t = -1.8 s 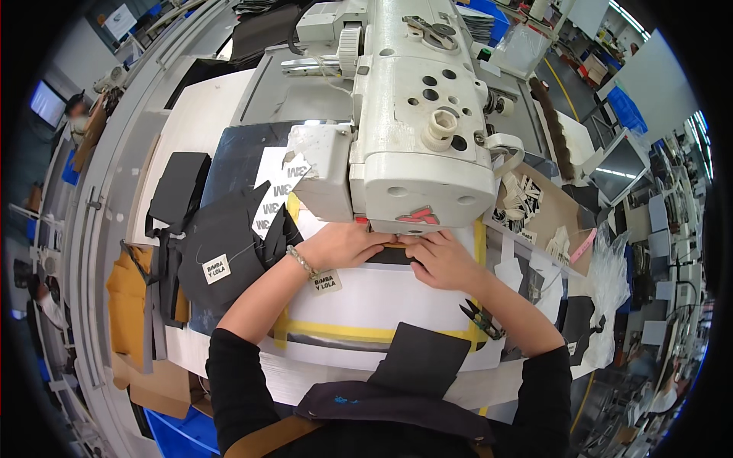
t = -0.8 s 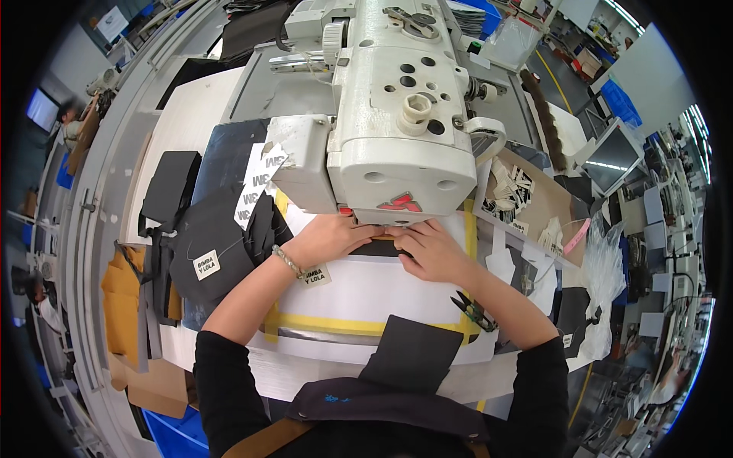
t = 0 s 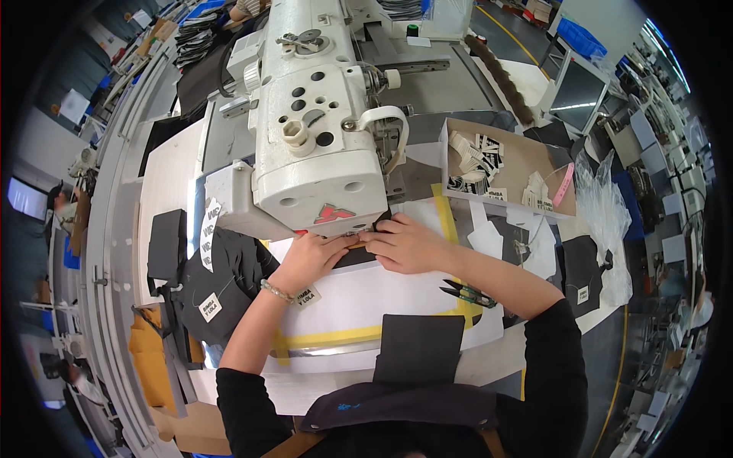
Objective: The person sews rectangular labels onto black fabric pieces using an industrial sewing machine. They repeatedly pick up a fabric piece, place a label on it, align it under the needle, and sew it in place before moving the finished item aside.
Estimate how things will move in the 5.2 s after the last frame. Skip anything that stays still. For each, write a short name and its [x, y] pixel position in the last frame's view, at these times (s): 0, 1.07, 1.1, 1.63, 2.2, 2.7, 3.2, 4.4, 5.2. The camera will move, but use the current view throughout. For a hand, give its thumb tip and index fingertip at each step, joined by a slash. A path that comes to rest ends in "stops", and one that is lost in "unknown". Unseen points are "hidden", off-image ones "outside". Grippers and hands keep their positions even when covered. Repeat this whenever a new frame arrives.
black fabric piece with sewn label: [357, 253] [355, 238] [355, 237] [378, 237] [369, 272] [375, 279] [374, 279] [340, 318] [249, 277]
green and black thread snips: [468, 294] [468, 294] [468, 294] [468, 294] [468, 294] [464, 287] [481, 290] hidden [437, 252]
left hand: [345, 249]/[355, 237] [318, 250]/[314, 236] [317, 250]/[313, 237] [347, 259]/[347, 252] [341, 318]/[346, 311] [343, 332]/[354, 318] [342, 333]/[355, 318] [361, 376]/[371, 367] [222, 290]/[219, 286]
right hand: [378, 257]/[374, 249] [401, 240]/[397, 233] [402, 240]/[398, 233] [419, 241]/[411, 237] [422, 298]/[417, 298] [462, 298]/[467, 279] [485, 300]/[493, 290] [393, 258]/[371, 255] [437, 257]/[430, 238]

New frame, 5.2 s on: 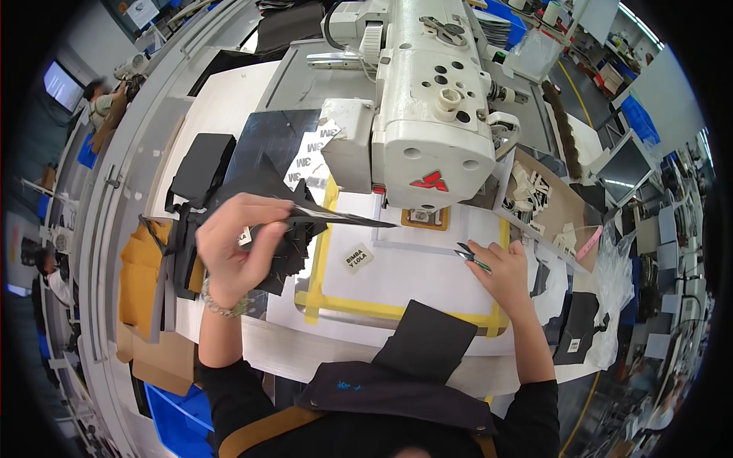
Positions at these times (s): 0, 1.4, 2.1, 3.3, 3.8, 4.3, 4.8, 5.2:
black fabric piece with sewn label: [315, 214] [237, 235] stops
green and black thread snips: [475, 259] [495, 291] hidden hidden [513, 304] stops
left hand: [280, 218]/[279, 212] [436, 293]/[438, 288] [417, 255]/[420, 252] [416, 277]/[421, 224] [419, 276]/[418, 224] [415, 277]/[409, 231] [433, 261]/[431, 217] [427, 256]/[431, 221]
right hand: [469, 265]/[471, 245] [469, 305]/[479, 285] [444, 254]/[441, 246] [429, 254]/[435, 231] [428, 253]/[432, 230] [428, 253]/[432, 230] [426, 255]/[434, 238] [435, 262]/[439, 242]

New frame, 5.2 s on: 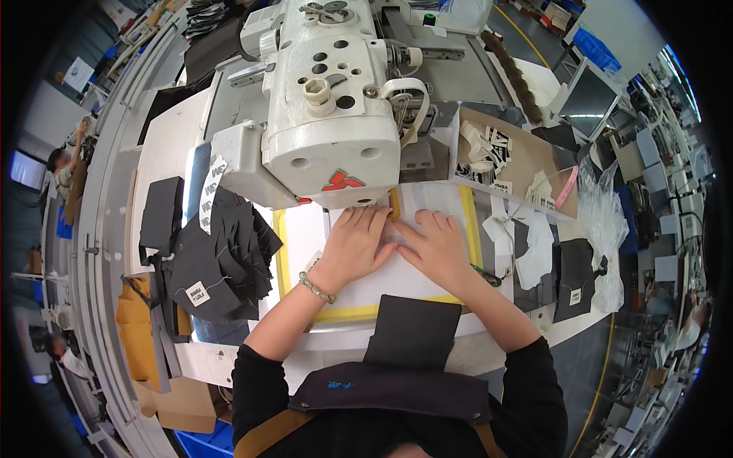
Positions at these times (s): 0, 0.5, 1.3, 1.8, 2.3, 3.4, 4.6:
black fabric piece: [415, 332] [417, 338] [420, 338] [421, 285] [431, 262] [374, 219] [374, 219]
left hand: [392, 244]/[386, 209] [425, 314]/[428, 309] [410, 325]/[418, 320] [413, 334]/[428, 318] [383, 308]/[394, 296] [352, 245]/[350, 228] [339, 252]/[335, 247]
right hand: [402, 248]/[400, 227] [478, 273]/[485, 270] [447, 347]/[451, 336] [447, 299]/[452, 254] [456, 285]/[466, 234] [407, 249]/[400, 230] [431, 241]/[423, 230]

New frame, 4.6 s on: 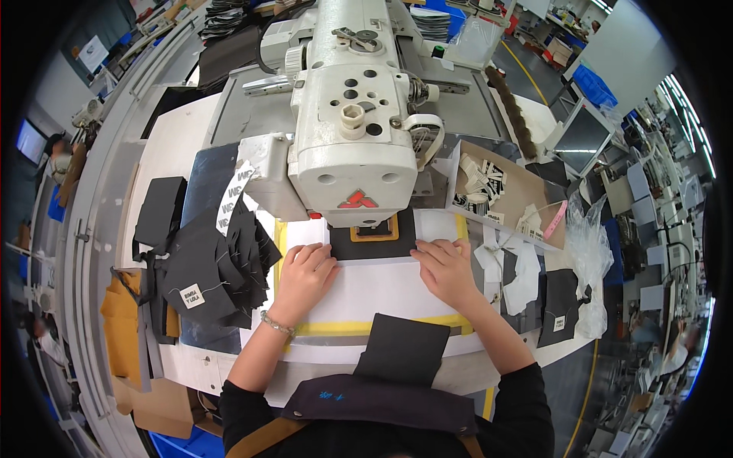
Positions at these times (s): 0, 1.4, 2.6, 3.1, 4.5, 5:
black fabric piece: [371, 240] [371, 249] [371, 247] [370, 245] [386, 246] [385, 246]
white Bimba y Lola label: hidden hidden hidden [319, 283] [376, 229] [377, 229]
left hand: [335, 270]/[332, 264] [332, 274]/[330, 270] [334, 273]/[331, 267] [312, 298]/[303, 282] [383, 278]/[371, 236] [381, 271]/[370, 232]
right hand: [424, 265]/[417, 254] [415, 256]/[409, 237] [412, 267]/[417, 265] [413, 265]/[416, 261] [380, 214]/[382, 204] [383, 224]/[389, 213]

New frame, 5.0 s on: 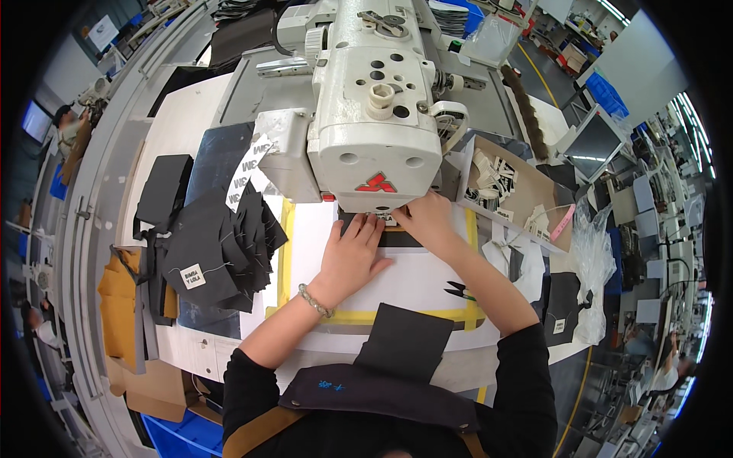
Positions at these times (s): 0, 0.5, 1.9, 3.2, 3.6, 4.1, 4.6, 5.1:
black fabric piece: [393, 236] [373, 234] [378, 235] [368, 221] [368, 223] [359, 231] [352, 234] [363, 238]
white Bimba y Lola label: [386, 218] [376, 217] [379, 217] hidden hidden [363, 220] [359, 219] [366, 221]
left hand: [388, 260]/[379, 221] [367, 246]/[354, 206] [369, 245]/[353, 208] [341, 221]/[347, 199] [341, 222]/[348, 200] [329, 228]/[334, 211] [321, 225]/[329, 214] [351, 236]/[352, 227]
right hand: [393, 213]/[399, 203] [382, 248]/[373, 220] [394, 247]/[377, 223] [388, 231]/[377, 211] [388, 232]/[378, 212] [390, 246]/[376, 223] [385, 251]/[369, 229] [387, 250]/[371, 229]

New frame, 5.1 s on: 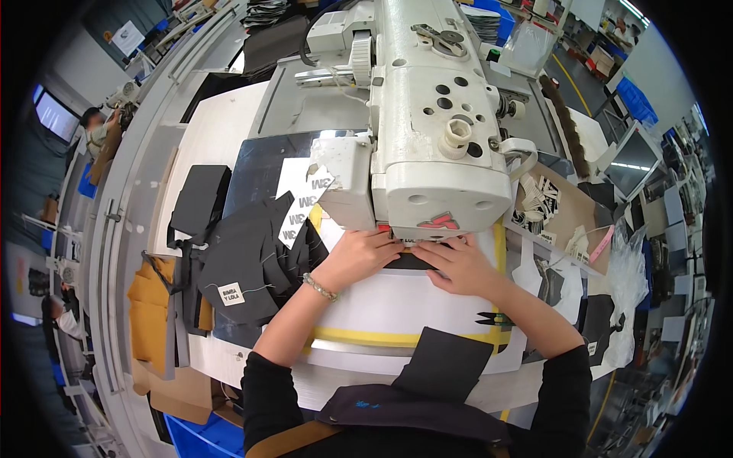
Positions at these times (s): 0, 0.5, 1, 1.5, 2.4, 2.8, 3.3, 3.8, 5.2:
left hand: [396, 257]/[397, 248] [392, 259]/[398, 248] [398, 260]/[409, 248] [402, 260]/[416, 247] [392, 259]/[402, 246] [378, 264]/[382, 254] [377, 262]/[383, 254] [401, 260]/[402, 248] [396, 260]/[406, 245]
right hand: [431, 271]/[416, 250] [431, 274]/[416, 251] [439, 266]/[433, 256] [440, 265]/[431, 257] [437, 264]/[430, 257] [438, 265]/[430, 259] stops

